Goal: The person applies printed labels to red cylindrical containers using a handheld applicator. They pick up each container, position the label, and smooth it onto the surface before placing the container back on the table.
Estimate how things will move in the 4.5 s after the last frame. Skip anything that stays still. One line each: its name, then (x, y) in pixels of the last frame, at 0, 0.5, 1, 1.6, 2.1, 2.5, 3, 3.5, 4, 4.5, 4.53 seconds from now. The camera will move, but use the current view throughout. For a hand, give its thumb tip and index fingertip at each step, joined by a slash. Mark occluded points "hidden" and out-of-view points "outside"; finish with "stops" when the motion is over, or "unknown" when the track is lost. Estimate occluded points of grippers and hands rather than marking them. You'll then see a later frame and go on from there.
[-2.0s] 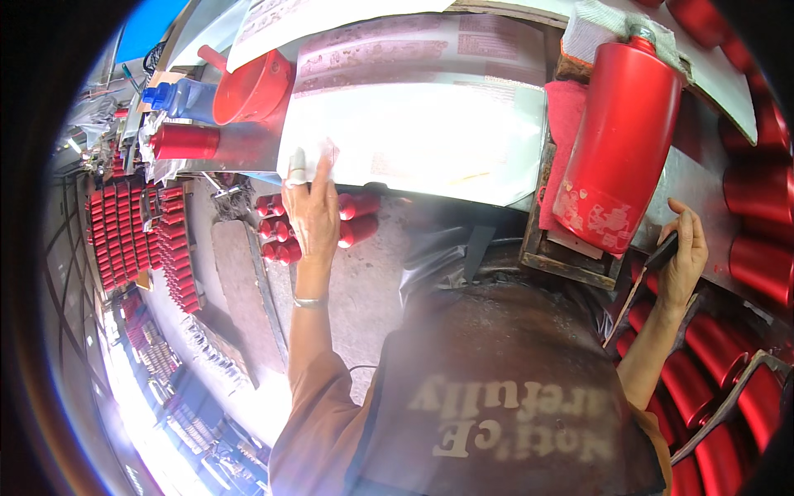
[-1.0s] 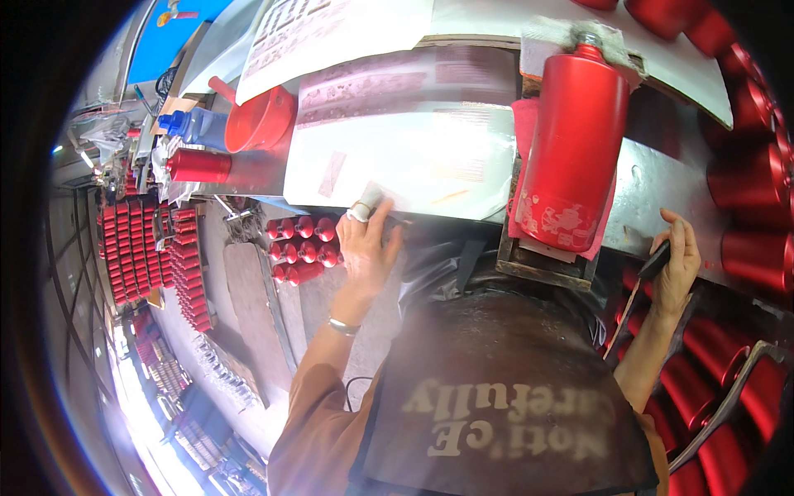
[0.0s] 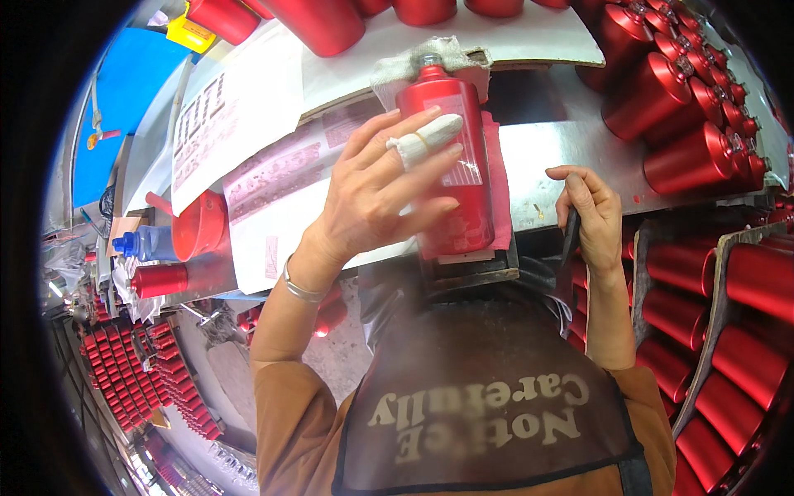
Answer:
red bottle with printed decoration: (454, 186) (454, 186) (446, 163) stops
black squeegee applicator: (571, 233) (528, 208) (507, 183) (505, 182) (517, 223) stops
clear printed text label: (459, 161) (450, 152) (447, 155) (447, 149) (448, 141) stops
left hand: (453, 200)/(459, 149) (434, 176)/(405, 110) (431, 133)/(425, 109) (434, 119)/(429, 112) (440, 173)/(414, 127) (438, 152)/(418, 122) (441, 161)/(420, 121) (442, 141)/(420, 120) stops
right hand: (568, 175)/(547, 176) (504, 137)/(494, 126) (450, 111)/(471, 102) (448, 106)/(470, 103) (466, 172)/(483, 117) (452, 166)/(478, 110) (458, 173)/(479, 114) (457, 165)/(475, 117) unknown

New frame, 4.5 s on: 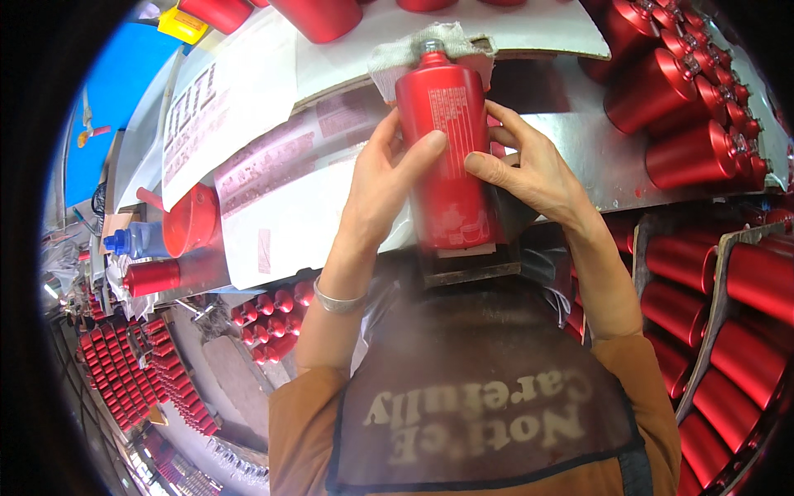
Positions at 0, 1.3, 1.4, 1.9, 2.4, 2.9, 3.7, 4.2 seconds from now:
black squeegee applicator: (516, 216) (514, 175) (514, 176) (515, 190) (516, 194) (513, 162) (512, 163) (465, 97)
left hand: (442, 131)/(421, 106) (426, 103)/(404, 90) (429, 113)/(405, 93) (448, 139)/(410, 104) (450, 145)/(410, 106) (466, 153)/(394, 104) (468, 157)/(406, 96) (470, 158)/(397, 100)
right hand: (464, 157)/(483, 105) (461, 100)/(475, 91) (463, 101)/(479, 90) (461, 126)/(484, 97) (461, 138)/(481, 104) (461, 90)/(474, 87) (458, 100)/(475, 87) (470, 90)/(444, 56)

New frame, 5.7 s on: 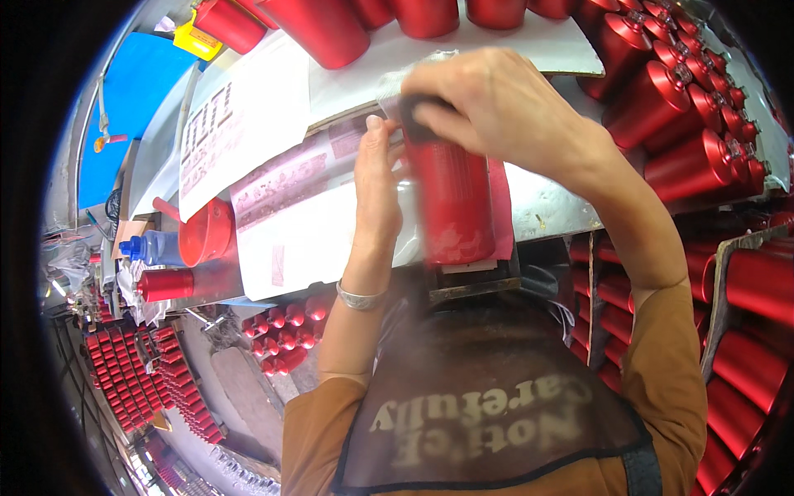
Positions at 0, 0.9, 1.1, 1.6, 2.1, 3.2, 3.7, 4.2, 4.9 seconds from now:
red bottle with printed decoration: (452, 180) (447, 173) (451, 186) (279, 338) (345, 317) (315, 328) (285, 342) hidden hidden
plain red bottle: (496, 12) (496, 12) (496, 12) (496, 12) (496, 12) (496, 12) (496, 12) (496, 12) outside
black squeegee applicator: (419, 118) (467, 183) (536, 259) (573, 136) (586, 123) (578, 181) (593, 191) (637, 133) outside
clear printed text label: (455, 167) (446, 150) (456, 184) (295, 349) hidden hidden hidden hidden hidden
left hand: (368, 118)/(400, 118) (423, 64)/(412, 64) (441, 56)/(431, 60) (229, 342)/(238, 340) (341, 314)/(340, 318) (310, 313)/(308, 312) (288, 276)/(268, 264) (266, 215)/(239, 199) (387, 188)/(364, 151)
right hand: (442, 107)/(430, 93) (490, 187)/(474, 175) (548, 262)/(546, 247) (591, 123)/(578, 106) (603, 108)/(594, 98) (588, 159)/(576, 137) (604, 170)/(592, 152) (645, 66)/(618, 63) outside

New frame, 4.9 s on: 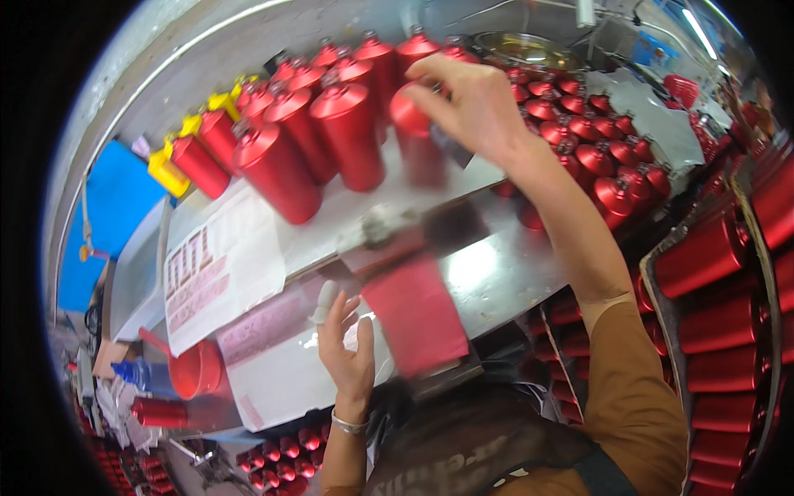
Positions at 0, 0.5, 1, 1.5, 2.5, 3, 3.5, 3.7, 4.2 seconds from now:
plain red bottle: (419, 134) (386, 302) (385, 311) (387, 306) (386, 307) (381, 307) (376, 301) (370, 292) (365, 286)
black squeegee applicator: (454, 146) (410, 232) (454, 346) (452, 352) (455, 355) (450, 353) hidden hidden hidden
left hand: (359, 321)/(336, 294) (378, 297)/(365, 267) (357, 300)/(349, 276) (411, 311)/(357, 276) (400, 309)/(361, 277) (397, 309)/(360, 277) (390, 309)/(360, 277) (385, 308)/(360, 279) (389, 310)/(365, 282)
right hand: (405, 90)/(412, 71) (366, 187)/(380, 185) (417, 303)/(414, 275) (420, 305)/(415, 278) (420, 308)/(416, 282) (418, 308)/(414, 282) (414, 311)/(412, 283) (418, 321)/(412, 284) (421, 336)/(409, 299)

